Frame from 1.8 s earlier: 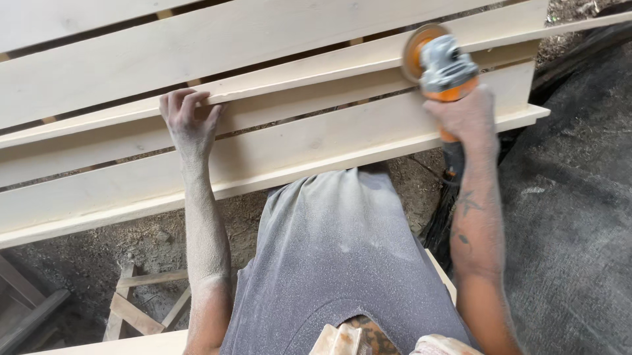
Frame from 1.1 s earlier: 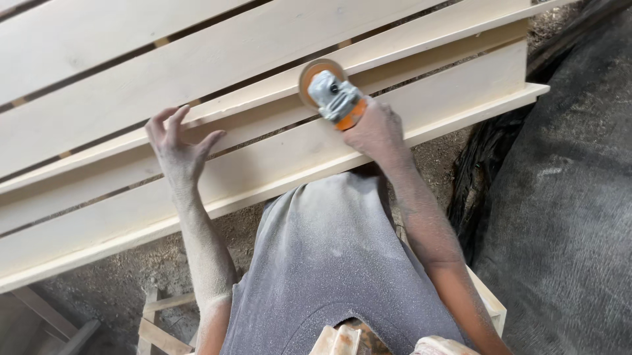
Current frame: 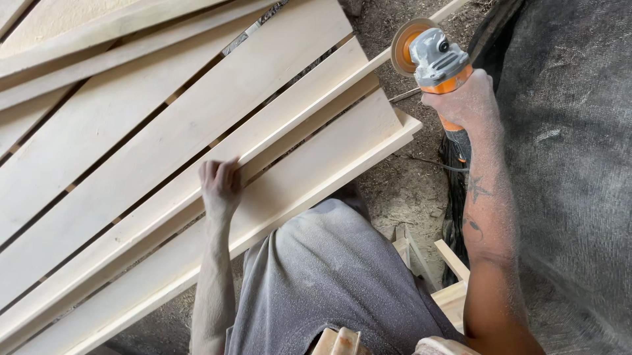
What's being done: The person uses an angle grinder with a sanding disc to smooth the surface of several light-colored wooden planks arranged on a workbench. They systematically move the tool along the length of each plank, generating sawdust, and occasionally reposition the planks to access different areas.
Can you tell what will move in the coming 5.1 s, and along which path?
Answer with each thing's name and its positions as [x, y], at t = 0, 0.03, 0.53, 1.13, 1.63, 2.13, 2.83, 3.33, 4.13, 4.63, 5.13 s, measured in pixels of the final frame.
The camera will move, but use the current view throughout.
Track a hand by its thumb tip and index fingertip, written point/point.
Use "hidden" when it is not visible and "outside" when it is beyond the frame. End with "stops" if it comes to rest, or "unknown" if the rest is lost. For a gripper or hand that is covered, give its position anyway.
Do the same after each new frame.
orange and grey angle grinder: [443, 77] [445, 75] [479, 42] [354, 110] [497, 31] [367, 97] [367, 104] [415, 70] [453, 42] [392, 84] [315, 152]
long thin wooden strip: [267, 144] [268, 143] [259, 156] [258, 151] [258, 155] [253, 155] [237, 158] [241, 160] [228, 174] [233, 177] [227, 172]
left hand: [237, 168]/[236, 160] [234, 171]/[233, 163] [217, 195]/[213, 184] [217, 192]/[215, 183] [218, 190]/[215, 182] [217, 186]/[213, 179] [202, 191]/[198, 188] [191, 206]/[186, 202] [187, 214]/[183, 209] [190, 214]/[186, 209] [190, 210]/[183, 202]
right hand: [425, 102]/[451, 81] [427, 99]/[455, 77] [456, 71]/[481, 50] [359, 134]/[372, 117] [470, 55]/[497, 30] [359, 120]/[376, 105] [356, 130]/[379, 112] [400, 100]/[423, 84] [440, 75]/[459, 56] [391, 108]/[406, 93] [320, 170]/[330, 149]

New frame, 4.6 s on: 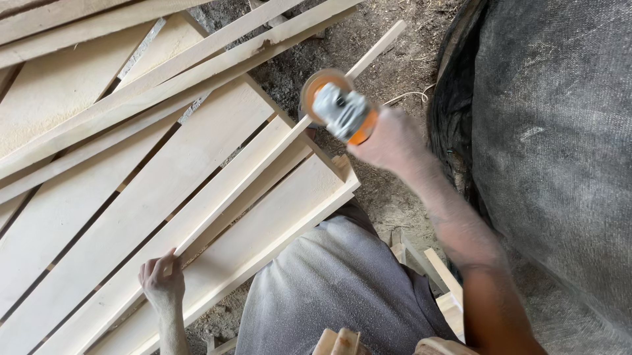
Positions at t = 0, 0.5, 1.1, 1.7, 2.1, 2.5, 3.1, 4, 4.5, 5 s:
orange and grey angle grinder: [352, 119] [287, 192] [296, 236] [263, 209] [271, 191] [376, 104] [247, 193] [379, 83] [297, 151] [403, 73]
long thin wooden strip: [217, 213] [211, 210] [196, 208] [199, 214] [213, 200] [214, 198] [211, 202] [219, 190] [214, 204] [220, 203]
left hand: [179, 257]/[174, 253] [178, 253]/[171, 247] [184, 237]/[169, 232] [181, 238]/[172, 234] [186, 237]/[172, 231] [182, 238]/[172, 233] [184, 238]/[172, 238] [192, 230]/[178, 236] [231, 198]/[218, 198] [229, 196]/[213, 205]
right hand: [354, 143]/[367, 126] [294, 209]/[301, 187] [289, 261]/[301, 239] [266, 232]/[277, 218] [274, 213]/[285, 198] [356, 129]/[373, 108] [251, 213]/[262, 194] [364, 113]/[386, 83] [301, 172]/[313, 155] [394, 107]/[419, 80]

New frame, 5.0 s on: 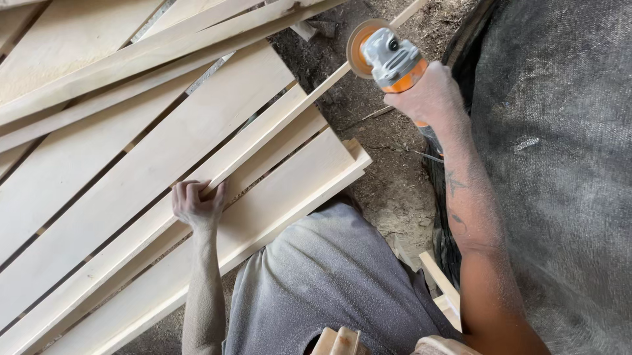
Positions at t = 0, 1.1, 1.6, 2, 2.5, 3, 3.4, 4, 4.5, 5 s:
orange and grey angle grinder: [399, 71] [440, 52] [349, 111] [270, 166] [247, 186] [323, 120] [262, 173] [209, 204] [332, 120] [210, 181]
long thin wooden strip: [212, 185] [220, 187] [216, 191] [204, 194] [197, 193] [189, 199] [192, 197] [183, 198] [199, 172] [171, 184]
left hand: [221, 179]/[205, 186] [223, 190]/[207, 194] [209, 205]/[197, 203] [175, 230]/[161, 231] [146, 248]/[135, 248] [138, 252]/[126, 252] [119, 265]/[104, 264] [83, 284]/[74, 286] [94, 257]/[84, 260] [105, 246]/[94, 246]
right hand: [388, 102]/[413, 80] [423, 80]/[440, 63] [343, 138]/[361, 118] [269, 193]/[283, 172] [246, 208]/[260, 186] [315, 144]/[331, 120] [256, 195]/[270, 173] [210, 228]/[221, 207] [318, 136]/[326, 118] [209, 207]/[222, 186]

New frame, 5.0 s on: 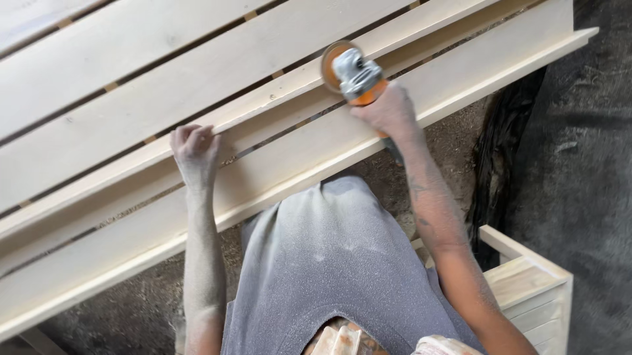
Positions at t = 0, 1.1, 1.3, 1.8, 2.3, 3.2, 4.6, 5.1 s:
orange and grey angle grinder: [363, 87] [386, 96] [371, 105] [377, 110] [345, 106] [453, 52] [515, 12] [540, 3]
long thin wooden strip: [301, 89] [291, 55] [328, 5] outside [323, 69] [343, 53] [349, 50] outside
left hand: [217, 137]/[209, 132] [141, 106]/[138, 99] [191, 81]/[182, 79] [218, 69]/[210, 62] [186, 101]/[185, 95] [183, 121]/[172, 116] [180, 131]/[173, 128] [269, 65]/[264, 68]
right hand: [355, 114]/[370, 97] [373, 107]/[384, 97] [357, 121]/[366, 111] [361, 125]/[372, 117] [330, 125]/[347, 115] [431, 69]/[448, 55] [478, 31]/[494, 15] [513, 19]/outside

